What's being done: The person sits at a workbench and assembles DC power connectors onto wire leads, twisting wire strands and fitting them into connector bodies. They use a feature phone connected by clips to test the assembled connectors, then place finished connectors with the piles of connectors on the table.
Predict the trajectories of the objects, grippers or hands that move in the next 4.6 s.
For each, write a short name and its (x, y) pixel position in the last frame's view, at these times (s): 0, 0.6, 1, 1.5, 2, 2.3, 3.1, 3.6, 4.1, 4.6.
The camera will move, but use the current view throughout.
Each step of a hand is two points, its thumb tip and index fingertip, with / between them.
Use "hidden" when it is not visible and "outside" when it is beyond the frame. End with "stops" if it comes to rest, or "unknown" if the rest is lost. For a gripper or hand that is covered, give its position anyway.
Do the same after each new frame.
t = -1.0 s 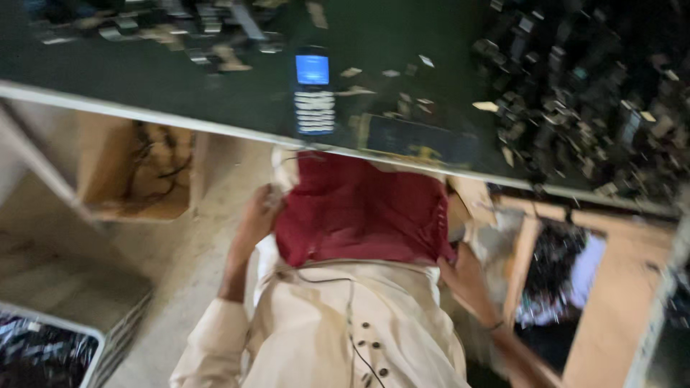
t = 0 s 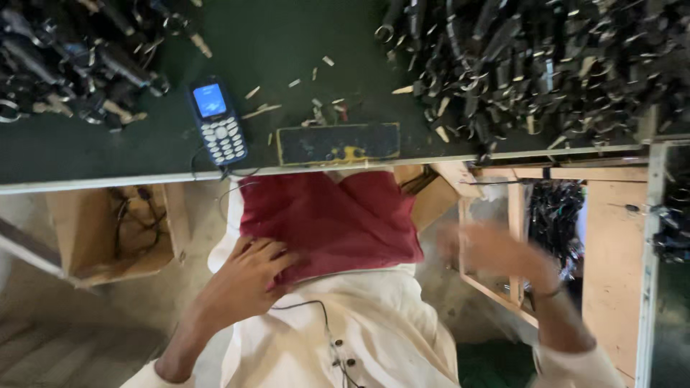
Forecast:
black cable with red and green leads and white connectors: hidden hidden hidden (345, 158) (349, 191) (361, 197) (363, 187) (372, 177) (375, 173) (355, 191)
left hand: (285, 288)/(299, 257) (337, 246)/(349, 231) (344, 235)/(359, 220) (362, 172)/(375, 166) (352, 200)/(357, 207) (354, 208)/(355, 215) (360, 194)/(370, 191) (370, 171)/(377, 167) (369, 179)/(381, 178) (350, 192)/(357, 191)
right hand: (451, 255)/(442, 242) outside unknown

